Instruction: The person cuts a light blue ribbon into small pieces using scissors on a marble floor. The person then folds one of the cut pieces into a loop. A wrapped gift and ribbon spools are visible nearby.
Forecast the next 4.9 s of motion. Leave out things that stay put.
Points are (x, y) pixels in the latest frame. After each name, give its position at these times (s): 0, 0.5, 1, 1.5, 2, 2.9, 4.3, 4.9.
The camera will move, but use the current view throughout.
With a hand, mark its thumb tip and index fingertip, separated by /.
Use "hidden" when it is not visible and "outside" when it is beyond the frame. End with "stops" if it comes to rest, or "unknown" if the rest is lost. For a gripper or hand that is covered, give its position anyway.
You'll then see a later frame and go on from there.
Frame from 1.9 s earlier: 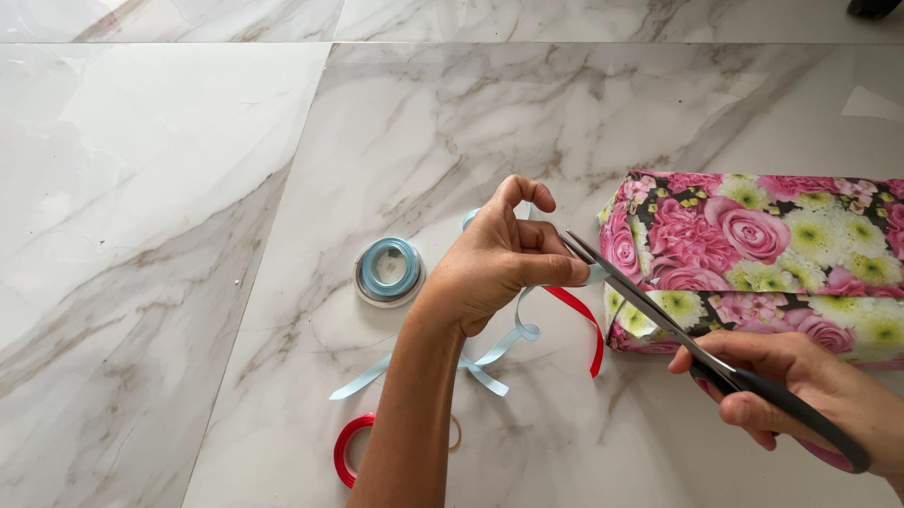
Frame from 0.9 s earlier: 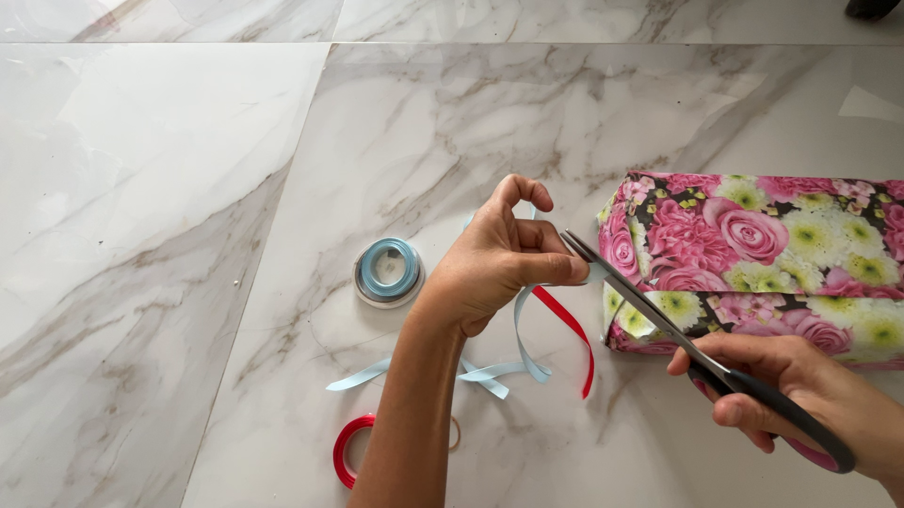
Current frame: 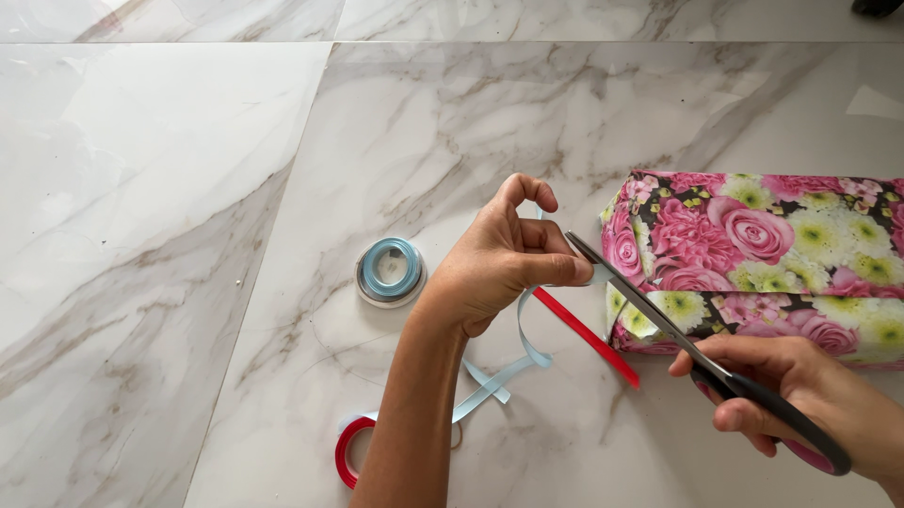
black and pink scissors: (692, 350) (668, 337) (674, 328) (660, 329) (655, 300) (634, 293) stops
light blue ribbon strip: (528, 346) (493, 352) (498, 365) (462, 313) (505, 366) (460, 323) stops
left hand: (578, 262)/(554, 205) (505, 301)/(488, 289) (522, 275)/(521, 242) (551, 270)/(552, 251) (561, 201)/(562, 193) (595, 205)/(599, 213) stops
right hand: (704, 412)/(687, 370) (679, 386)/(659, 349) (668, 363)/(656, 337) (651, 364)/(641, 336) (641, 344)/(627, 312) (620, 330)/(604, 303) (619, 329)/(606, 308) (616, 330)/(607, 310)

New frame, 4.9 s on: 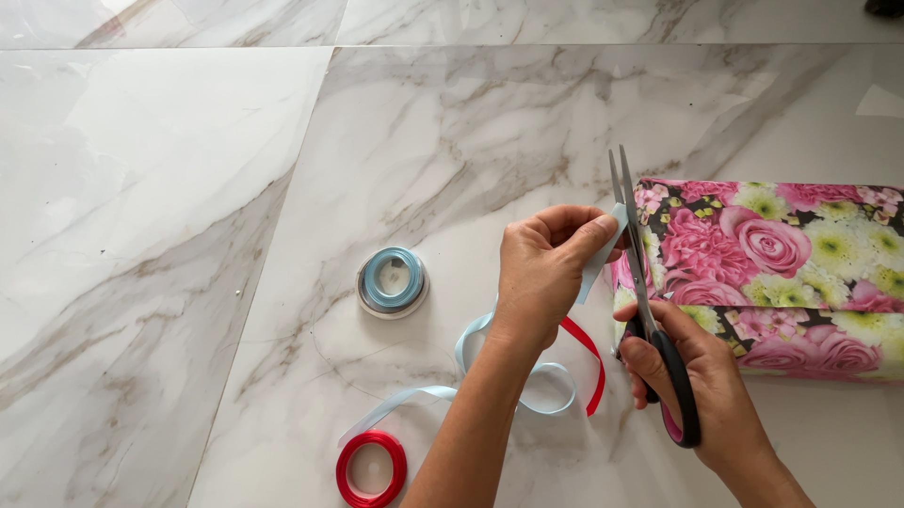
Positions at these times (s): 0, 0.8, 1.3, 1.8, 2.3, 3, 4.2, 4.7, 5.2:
black and pink scissors: (644, 308) (689, 337) (670, 311) (668, 312) (665, 310) (718, 339) (746, 324) stops
light blue ribbon strip: (468, 336) (500, 373) (467, 337) (467, 338) (466, 338) (503, 375) stops
left hand: (607, 219)/(613, 221) (606, 263)/(604, 266) (632, 236)/(635, 240) (632, 232)/(635, 234) (626, 228)/(630, 231) (610, 275)/(605, 275) (600, 263)/(594, 266) stops
right hand: (626, 342)/(616, 321) (716, 387)/(669, 355) (669, 356)/(640, 329) (661, 352)/(638, 328) (650, 351)/(639, 327) (767, 394)/(714, 358) (766, 378)/(746, 337) (767, 383)/(743, 343) (769, 385)/(745, 345)

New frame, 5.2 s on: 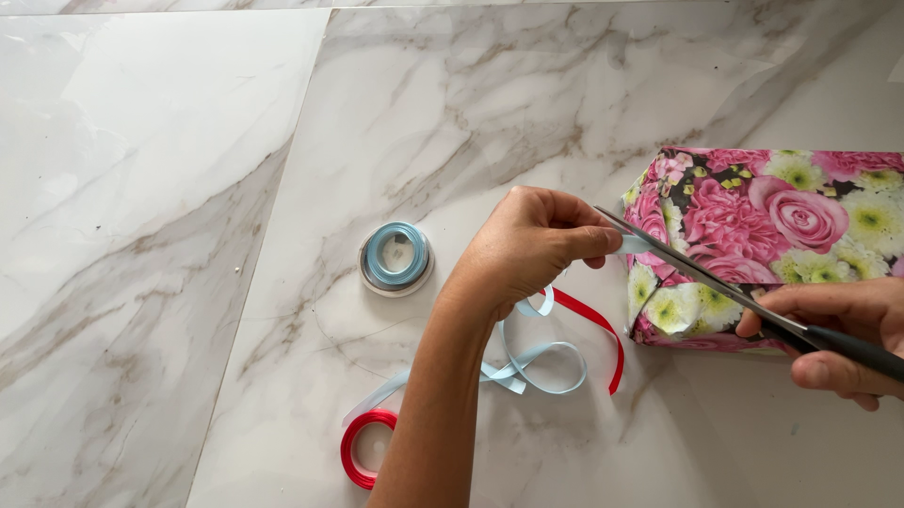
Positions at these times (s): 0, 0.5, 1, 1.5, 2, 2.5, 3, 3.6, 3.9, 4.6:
black and pink scissors: (763, 312) (766, 307) (738, 300) (688, 286) (683, 287) (684, 289) (684, 289) (694, 276) stops
light blue ribbon strip: (508, 356) (509, 355) (513, 361) (474, 322) stops
left hand: (615, 241)/(609, 244) (612, 234)/(605, 242) (604, 192)/(607, 201) (637, 177)/(641, 181) (637, 179)/(640, 182) (634, 179)/(638, 182) (634, 179)/(639, 180) (650, 183)/(656, 187) stops
right hand: (791, 372)/(765, 330) (776, 363)/(773, 326) (751, 362)/(721, 315) (684, 335)/(654, 299) (663, 329)/(648, 299) (665, 330)/(651, 301) (672, 332)/(652, 304) (688, 318)/(658, 292) (681, 319)/(660, 292) (694, 332)/(665, 297)

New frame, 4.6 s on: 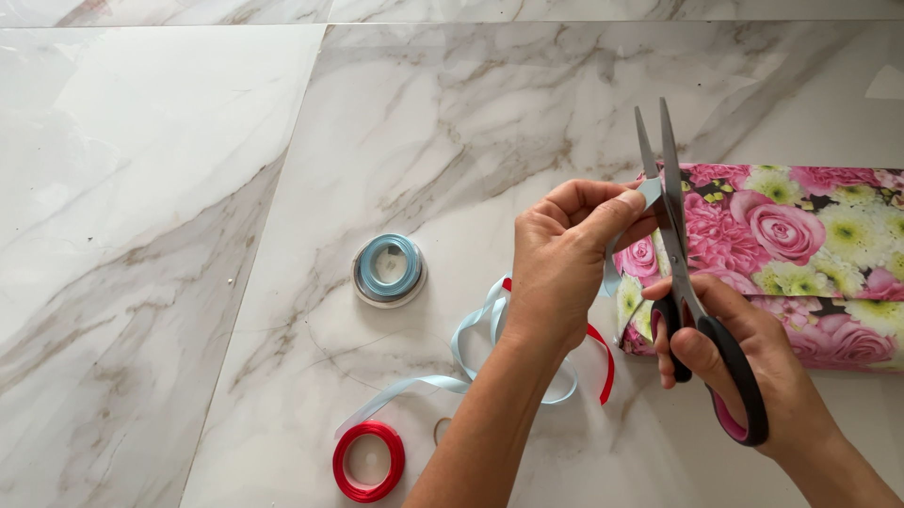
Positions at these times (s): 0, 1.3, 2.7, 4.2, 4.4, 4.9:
black and pink scissors: (682, 282) (688, 293) (704, 285) (618, 219) (614, 218) (646, 278)
light blue ribbon strip: (462, 330) (461, 333) (500, 368) (513, 257) (514, 246) (565, 267)
left hand: (634, 194)/(637, 194) (620, 200)/(627, 201) (511, 271)/(524, 255) (482, 370)/(502, 357) (523, 306)/(521, 305) (585, 199)/(585, 196)
right hand: (678, 336)/(650, 302) (682, 347)/(668, 310) (666, 334)/(668, 292) (584, 251)/(600, 208) (586, 262)/(599, 222) (623, 315)/(619, 284)

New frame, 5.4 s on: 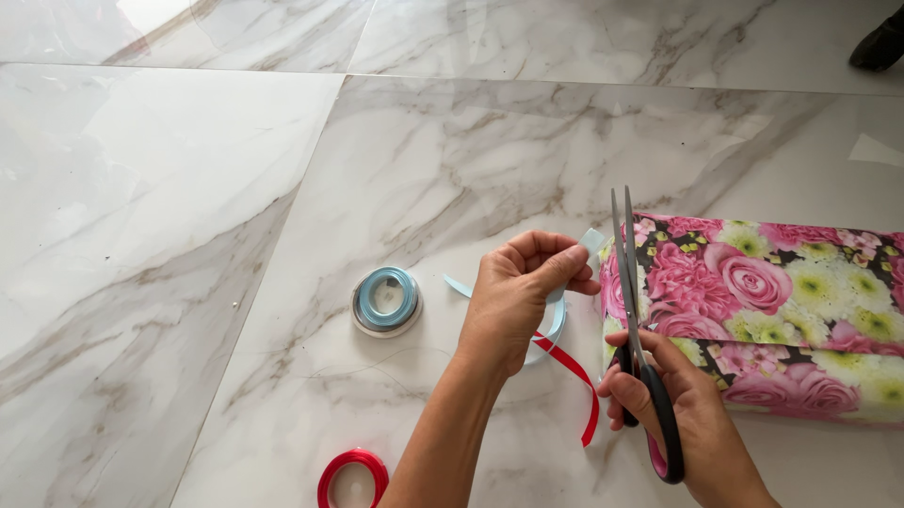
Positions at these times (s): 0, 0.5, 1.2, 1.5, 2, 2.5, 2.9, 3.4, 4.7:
light blue ribbon strip: (558, 316) (559, 314) (592, 303) (590, 304) (590, 302) (591, 304) (593, 305) (593, 304) (556, 326)
left hand: (578, 249)/(580, 251) (579, 236)/(584, 238) (614, 261)/(615, 261) (613, 261)/(617, 261) (610, 257)/(610, 260) (614, 259)/(617, 261) (616, 260)/(620, 261) (615, 259)/(620, 259) (595, 258)/(590, 262)
right hand: (615, 373)/(606, 344) (625, 386)/(601, 343) (622, 368)/(603, 339) (622, 367)/(607, 341) (620, 371)/(610, 347) (627, 379)/(612, 347) (625, 381)/(618, 350) (621, 379)/(621, 352) (635, 364)/(614, 337)

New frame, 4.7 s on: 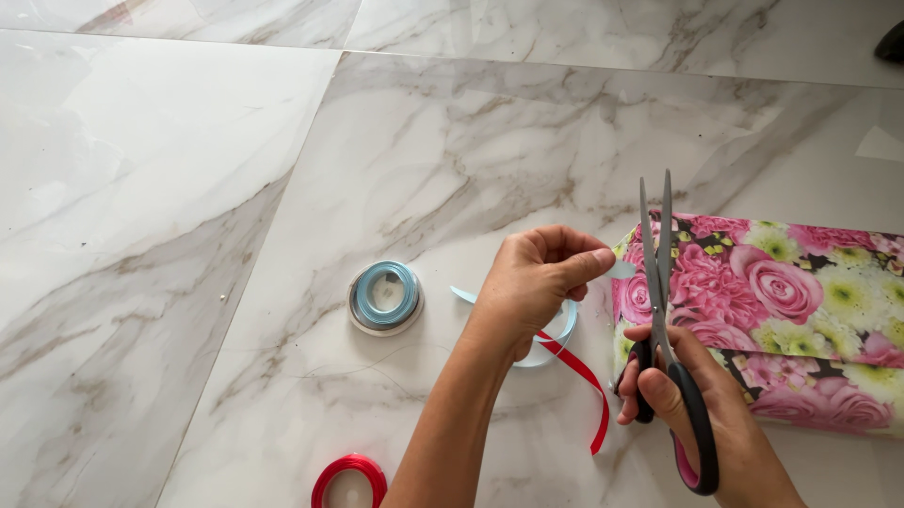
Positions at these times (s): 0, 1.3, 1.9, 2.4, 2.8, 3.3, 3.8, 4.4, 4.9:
black and pink scissors: (660, 336) (653, 336) (658, 340) (674, 349) (700, 352) (710, 351) (716, 350) stops
left hand: (612, 254)/(605, 258) (594, 244)/(592, 255) (593, 256)/(596, 257) (592, 248)/(592, 255) (601, 266)/(605, 266) (604, 258)/(608, 259) (600, 259)/(605, 259) stops
right hand: (649, 368)/(625, 337) (646, 379)/(628, 347) (652, 383)/(631, 349) (677, 400)/(647, 360) (726, 422)/(678, 370) (756, 417)/(691, 370) (750, 413)/(708, 368) (747, 414)/(724, 368) (749, 420)/(717, 369)

